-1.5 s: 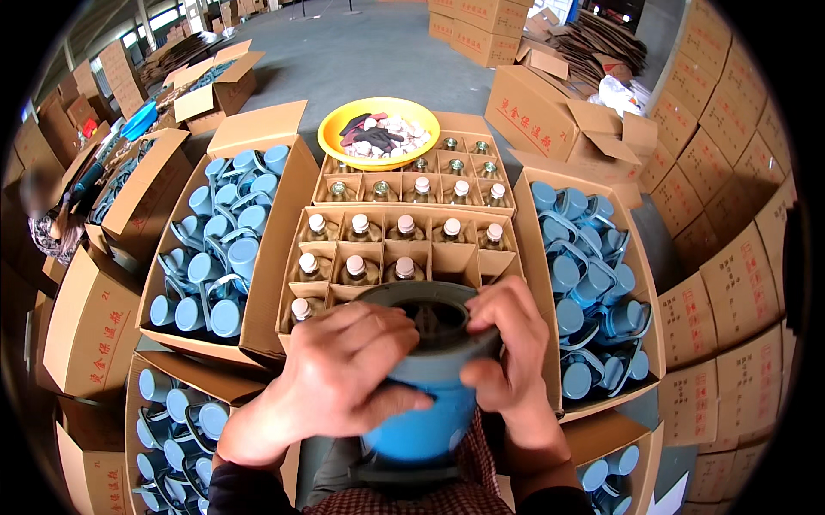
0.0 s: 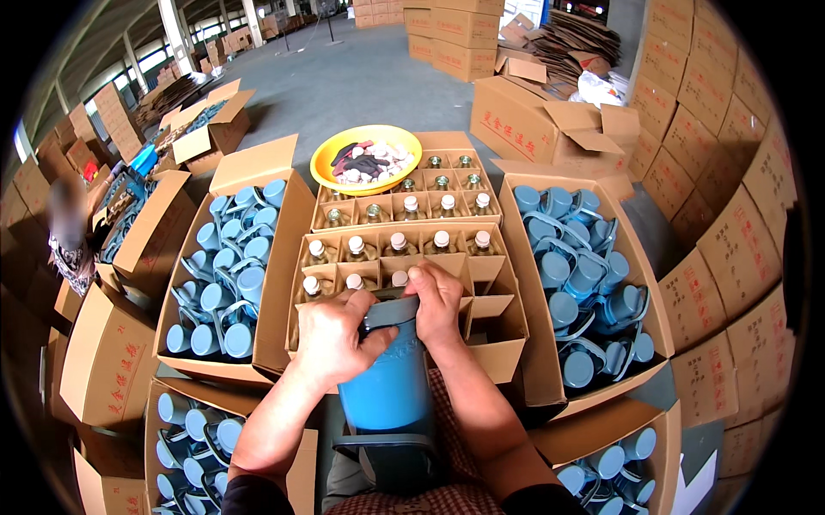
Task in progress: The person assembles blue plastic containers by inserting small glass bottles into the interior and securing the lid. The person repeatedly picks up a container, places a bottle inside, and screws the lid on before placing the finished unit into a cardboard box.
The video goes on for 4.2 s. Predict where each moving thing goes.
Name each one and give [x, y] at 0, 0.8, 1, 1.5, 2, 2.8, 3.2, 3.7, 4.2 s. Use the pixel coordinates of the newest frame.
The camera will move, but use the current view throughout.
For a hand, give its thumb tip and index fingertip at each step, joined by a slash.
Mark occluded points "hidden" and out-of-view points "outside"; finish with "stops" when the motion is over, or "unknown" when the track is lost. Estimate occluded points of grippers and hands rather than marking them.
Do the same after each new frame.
blue plastic thermos container with gray base: [385, 384] [398, 372] [386, 377] [395, 383] [397, 419] [431, 480] [403, 386] [415, 386] [645, 350]
left hand: [389, 334]/[369, 313] [399, 322]/[391, 314] [347, 321]/[362, 312] [355, 329]/[370, 323] [365, 355]/[386, 349] [415, 339]/[444, 336] [359, 365]/[381, 363] [369, 376]/[389, 367] [603, 330]/[619, 339]
right hand: [412, 269]/[409, 289] [450, 263]/[405, 267] [449, 293]/[406, 294] [459, 288]/[414, 307] [448, 321]/[422, 326] [451, 476]/[405, 492] [515, 389]/[501, 335] [487, 498]/[513, 456] [654, 425]/[689, 407]

